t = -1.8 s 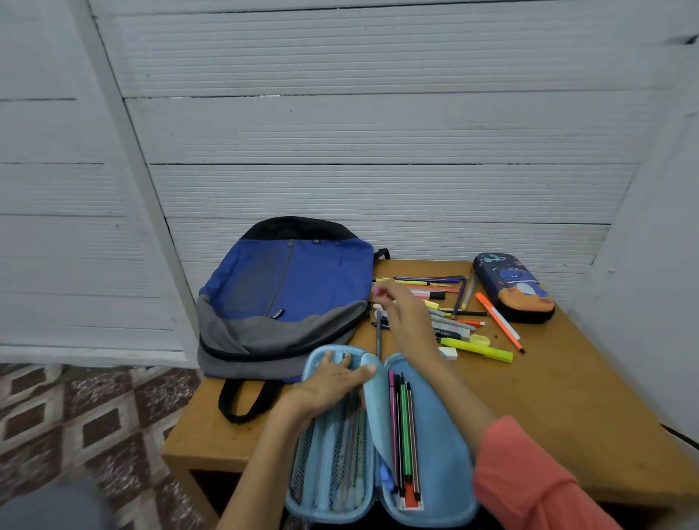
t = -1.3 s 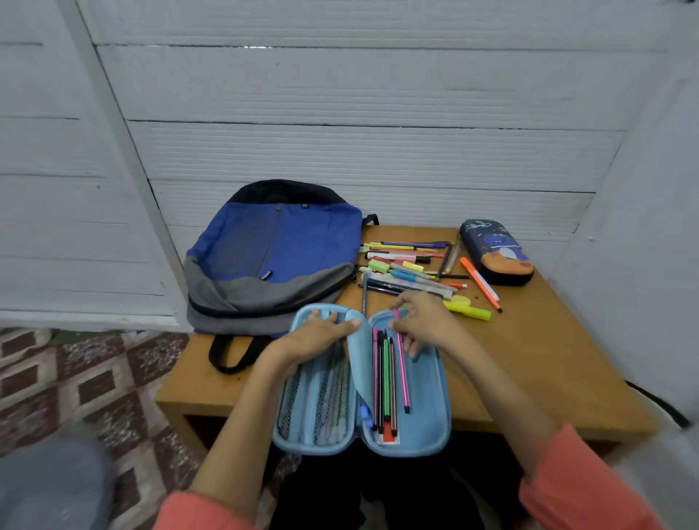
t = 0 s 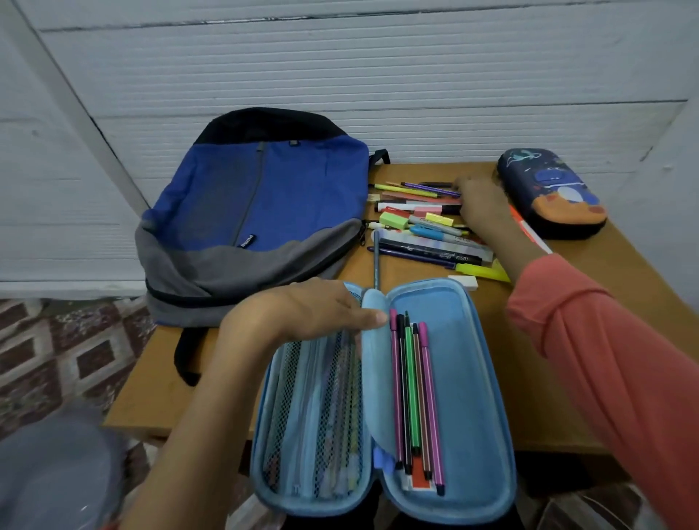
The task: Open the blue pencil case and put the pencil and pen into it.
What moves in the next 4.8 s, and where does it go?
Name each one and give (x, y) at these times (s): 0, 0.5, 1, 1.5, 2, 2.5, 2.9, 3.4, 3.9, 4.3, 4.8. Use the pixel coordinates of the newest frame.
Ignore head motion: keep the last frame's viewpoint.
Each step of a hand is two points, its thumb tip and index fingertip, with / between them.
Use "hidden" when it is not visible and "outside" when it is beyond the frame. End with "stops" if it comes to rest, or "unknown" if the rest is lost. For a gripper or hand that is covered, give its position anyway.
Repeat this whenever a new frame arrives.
purple pen: (433, 189) (464, 190) (453, 383) (449, 415) (447, 417) stops
yellow highlighter: (483, 272) (483, 272) (483, 272) (483, 272) (483, 272) (483, 272) (483, 272) (498, 273) (490, 300) (471, 409) (464, 412)
left hand: (388, 312)/(334, 332) (386, 313)/(357, 326) (388, 316)/(369, 331) (387, 315)/(370, 328) (385, 314)/(370, 333) (386, 314)/(367, 326) (384, 313)/(369, 324) (387, 312)/(367, 319) (386, 313)/(367, 319) (389, 311)/(368, 315) (386, 311)/(370, 314)
right hand: (476, 197)/(464, 191) (469, 149)/(485, 133) (416, 319)/(423, 297) (412, 330)/(415, 317) (421, 331)/(422, 325) (406, 311)/(389, 299) (404, 324)/(393, 312) (530, 289)/(523, 268) (505, 261)/(507, 237) (450, 373)/(443, 344) (423, 353)/(418, 322)

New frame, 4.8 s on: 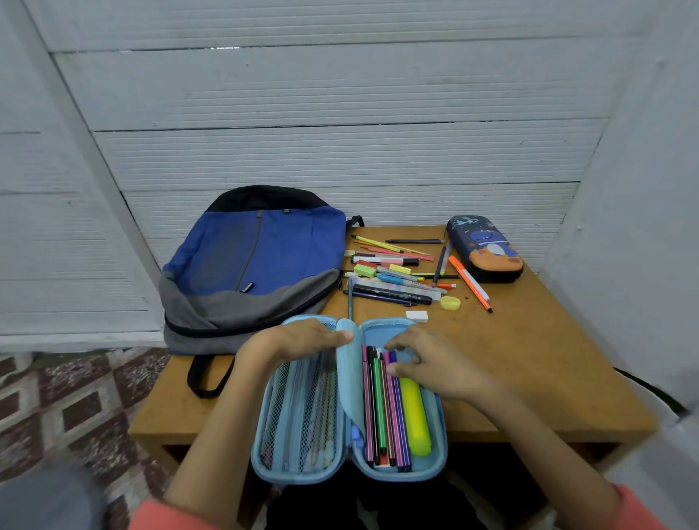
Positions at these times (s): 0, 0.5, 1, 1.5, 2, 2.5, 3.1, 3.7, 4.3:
white eraser: (416, 316) (416, 315) (406, 331) (405, 353) stops
yellow eraser: (400, 269) (400, 269) (400, 269) (400, 269) (400, 269) (400, 269) (376, 315) (379, 334) (379, 334)
round yellow sharpener: (450, 303) (450, 303) (450, 303) (450, 303) (450, 303) (450, 303) (450, 303) (436, 302) (419, 302)
right hand: (382, 365)/(380, 344) (426, 318)/(407, 304) (402, 339)/(400, 332) (401, 360)/(402, 350) (409, 353)/(401, 352) (409, 264)/(406, 263) (382, 323)/(375, 310) (416, 295)/(416, 288) (401, 306)/(400, 302)

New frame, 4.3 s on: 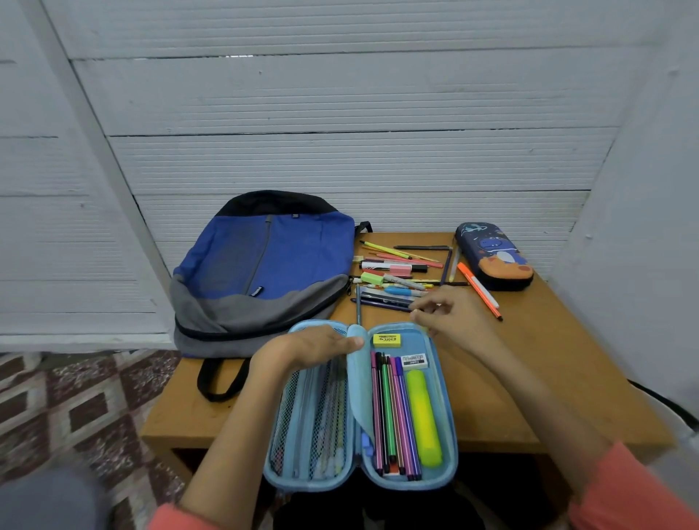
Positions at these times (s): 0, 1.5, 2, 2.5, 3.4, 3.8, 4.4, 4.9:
blue pencil case: (360, 407) (362, 406) (357, 404) (356, 404) (363, 405) (356, 402) (388, 400) (400, 396)
round yellow sharpener: (430, 309) (410, 343) stops
left hand: (365, 338)/(351, 340) (364, 332)/(341, 351) (388, 331)/(377, 322) (423, 361)/(411, 339) (336, 329)/(322, 307) (298, 371)/(284, 356) (351, 324)/(342, 330) (454, 388)/(425, 334)
right hand: (411, 313)/(410, 308) (407, 342)/(410, 347) (429, 331)/(422, 331) (428, 332)/(425, 335) (413, 351)/(419, 334) (412, 351)/(418, 335) (412, 350)/(419, 336) (427, 353)/(426, 336)

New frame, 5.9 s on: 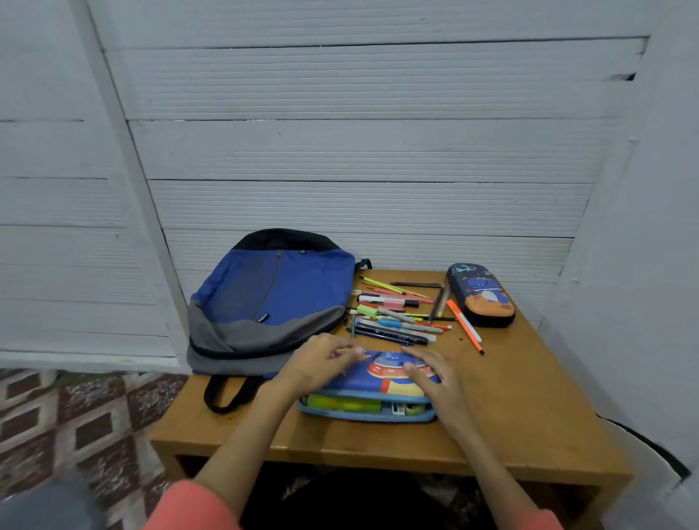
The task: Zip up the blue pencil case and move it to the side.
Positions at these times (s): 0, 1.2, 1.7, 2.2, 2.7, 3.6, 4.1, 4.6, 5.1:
left hand: (363, 348)/(367, 351) (300, 361)/(313, 365) (299, 356)/(307, 363) (289, 363)/(295, 363) (281, 383)/(289, 378) (295, 420)/(304, 415) (357, 422)/(364, 414) (356, 433)/(363, 428) (359, 363)/(352, 341)
right hand: (404, 362)/(403, 347) (406, 364)/(402, 348) (407, 364)/(403, 350) (410, 364)/(405, 351) (408, 362)/(405, 352) (405, 362)/(405, 351) (402, 363)/(407, 346) (364, 429)/(363, 414) (364, 424)/(365, 414)

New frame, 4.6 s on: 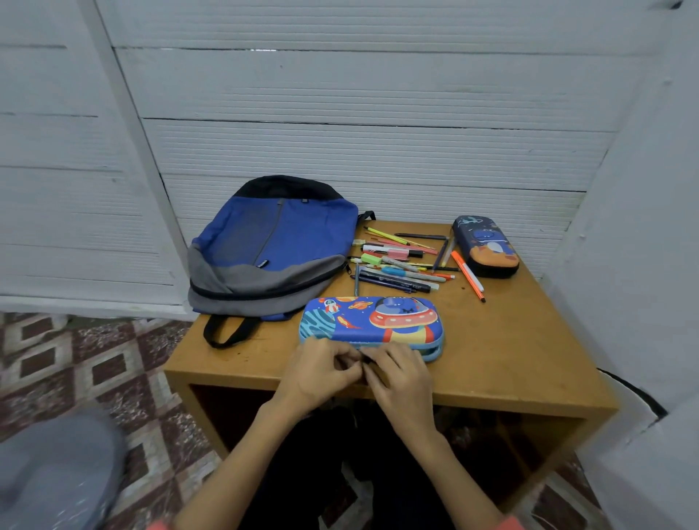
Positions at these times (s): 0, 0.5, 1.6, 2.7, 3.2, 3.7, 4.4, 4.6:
blue pencil case: (371, 326) (376, 327) (375, 328) (374, 329) (374, 326) (338, 318) (258, 334) (259, 333)
left hand: (359, 367)/(366, 364) (363, 304)/(357, 284) (376, 321)/(363, 292) (375, 320)/(362, 294) (315, 314)/(299, 311) (265, 308)/(258, 305) (174, 322)/(171, 314) (187, 303)/(173, 290)
right hand: (366, 365)/(366, 351) (367, 360)/(368, 352) (452, 334)/(450, 327) (430, 295)/(427, 286) (426, 307)/(431, 305) (383, 302)/(393, 296) (298, 328)/(313, 317) (326, 316)/(348, 296)

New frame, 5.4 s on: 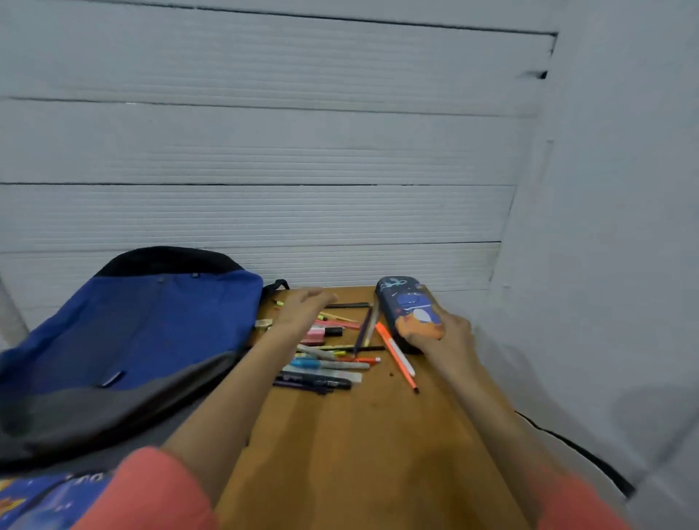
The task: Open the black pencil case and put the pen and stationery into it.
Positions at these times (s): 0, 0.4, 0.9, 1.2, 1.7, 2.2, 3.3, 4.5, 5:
black dinosaur pencil case: (410, 311) (405, 309) (399, 291) (385, 294) (340, 481) (333, 467) (336, 474) (334, 484) (323, 496)
left hand: (335, 296)/(328, 292) (399, 318)/(398, 326) (405, 293)/(380, 294) (380, 295)/(357, 291) (301, 472)/(319, 427) (328, 467)/(308, 418) (331, 499)/(312, 419) (332, 496)/(309, 416) outside
right hand: (398, 330)/(421, 316) (388, 330)/(422, 304) (387, 313)/(419, 291) (375, 323)/(415, 286) (400, 394)/(404, 385) (400, 435)/(403, 411) (412, 422)/(373, 421) outside outside/(396, 433)

